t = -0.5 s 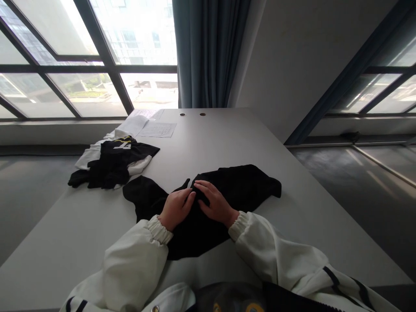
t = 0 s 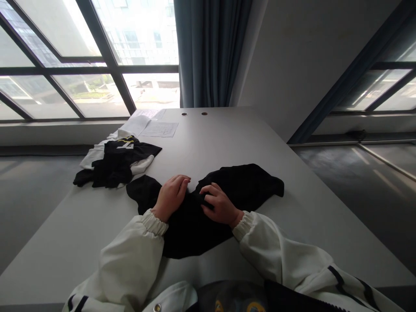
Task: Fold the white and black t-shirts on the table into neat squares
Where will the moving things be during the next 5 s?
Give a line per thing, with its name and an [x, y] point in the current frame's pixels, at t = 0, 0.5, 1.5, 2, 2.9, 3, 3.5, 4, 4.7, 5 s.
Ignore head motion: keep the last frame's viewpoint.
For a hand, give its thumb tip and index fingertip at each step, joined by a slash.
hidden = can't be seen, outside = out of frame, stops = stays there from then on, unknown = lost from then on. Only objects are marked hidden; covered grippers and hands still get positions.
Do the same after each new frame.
black t-shirt with pink lettering: [198, 213] [206, 214] [196, 206] [191, 203] [200, 190] [200, 190] [202, 188] [210, 183] [211, 189] [213, 188]
left hand: [186, 180]/[191, 182] [209, 191]/[222, 193] [194, 192]/[195, 187] [171, 171]/[169, 169] [165, 170]/[163, 161] [166, 170]/[166, 163] [178, 181]/[181, 178] [205, 203]/[210, 205] [195, 185]/[201, 180] [193, 182]/[196, 181]
right hand: [203, 205]/[205, 208] [227, 207]/[238, 210] [255, 166]/[248, 166] [232, 192]/[221, 184] [278, 174]/[276, 165] [264, 177]/[260, 169] [233, 184]/[230, 174] [235, 170]/[230, 167] [225, 191]/[224, 197] [231, 186]/[237, 196]

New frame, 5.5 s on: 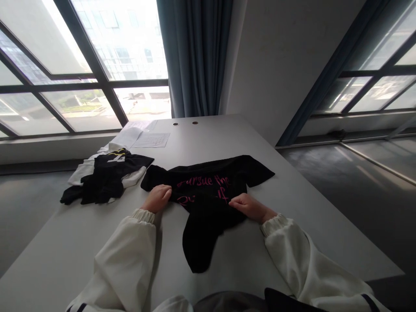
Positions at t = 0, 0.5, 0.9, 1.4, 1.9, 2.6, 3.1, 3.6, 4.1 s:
black t-shirt with pink lettering: [203, 198] [205, 204] [204, 205] [205, 205] [206, 205] [207, 203] [210, 205] stops
left hand: [171, 190]/[170, 199] [177, 189]/[177, 186] [180, 179]/[183, 169] [181, 166]/[178, 159] [187, 167]/[184, 161] [193, 166]/[193, 159] [193, 162]/[191, 156] unknown
right hand: [228, 205]/[242, 210] [224, 196]/[219, 197] [218, 177]/[215, 178] [216, 166]/[214, 162] [215, 165]/[216, 158] [214, 162]/[213, 155] [229, 163]/[227, 156] [245, 162]/[242, 157] [277, 176]/[282, 175]

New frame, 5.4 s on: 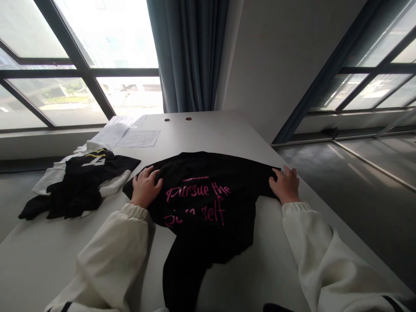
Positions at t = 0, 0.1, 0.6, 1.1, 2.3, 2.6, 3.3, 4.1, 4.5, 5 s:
left hand: [161, 179]/[159, 171] [145, 186]/[140, 178] [138, 190]/[135, 184] unknown
right hand: [273, 177]/[275, 169] [269, 176]/[270, 169] [233, 192]/[230, 183] [234, 192]/[231, 182] [234, 192]/[230, 183] [234, 192]/[230, 183] [245, 181]/[249, 182] [247, 181]/[249, 183] [247, 178]/[249, 183] [248, 177]/[251, 179]

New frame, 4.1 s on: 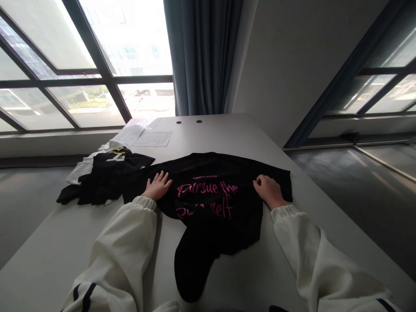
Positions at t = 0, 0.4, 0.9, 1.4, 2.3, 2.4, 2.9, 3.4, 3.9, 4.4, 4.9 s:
left hand: [171, 181]/[169, 175] [173, 173]/[171, 166] [175, 170]/[170, 163] [163, 177]/[162, 169] [151, 183]/[151, 175] [149, 186]/[148, 177] [137, 192]/[129, 187] [141, 179]/[140, 171] [183, 185]/[187, 176] [177, 185]/[174, 175] [179, 188]/[177, 177]
right hand: [255, 182]/[257, 184] [255, 179]/[257, 184] [256, 178]/[259, 180] [236, 176]/[239, 167] [264, 175]/[269, 169] [264, 174]/[269, 168] [265, 174]/[271, 169] [265, 175]/[270, 169] [266, 174]/[270, 169] [266, 175]/[270, 169] [287, 183]/[298, 178]

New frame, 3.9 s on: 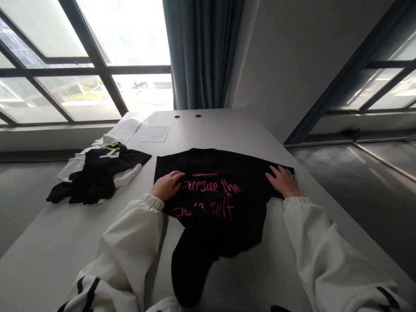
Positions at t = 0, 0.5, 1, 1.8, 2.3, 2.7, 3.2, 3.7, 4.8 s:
left hand: [180, 183]/[185, 174] [175, 183]/[172, 172] [177, 186]/[174, 174] [176, 186]/[174, 174] [177, 185]/[174, 174] [177, 185]/[174, 174] [177, 185]/[174, 174] [178, 176]/[173, 167] [174, 161]/[170, 154]
right hand: [266, 172]/[271, 167] [266, 173]/[271, 167] [288, 182]/[299, 176] [288, 178]/[291, 172] [247, 178]/[243, 166] [235, 181]/[233, 174] [229, 168]/[232, 162] [230, 164]/[234, 157] [231, 158]/[234, 152]

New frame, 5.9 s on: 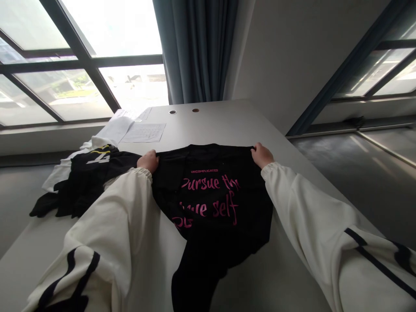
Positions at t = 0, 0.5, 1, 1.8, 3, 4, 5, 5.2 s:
black t-shirt with pink lettering: [208, 205] [206, 194] [205, 194] [206, 193] [214, 214] [211, 218] [210, 211] [210, 209]
left hand: [159, 157]/[156, 155] [158, 147]/[154, 147] [144, 169]/[143, 168] [185, 225]/[174, 202] [181, 242]/[189, 224] [138, 243]/[138, 229] [166, 160]/[162, 156] [163, 158]/[160, 154]
right hand: [252, 149]/[253, 149] [249, 142]/[250, 142] [262, 155]/[260, 154] [232, 252]/[226, 255] [258, 250]/[259, 256] [285, 273]/[298, 279] [248, 165]/[248, 158] [253, 161]/[250, 157]

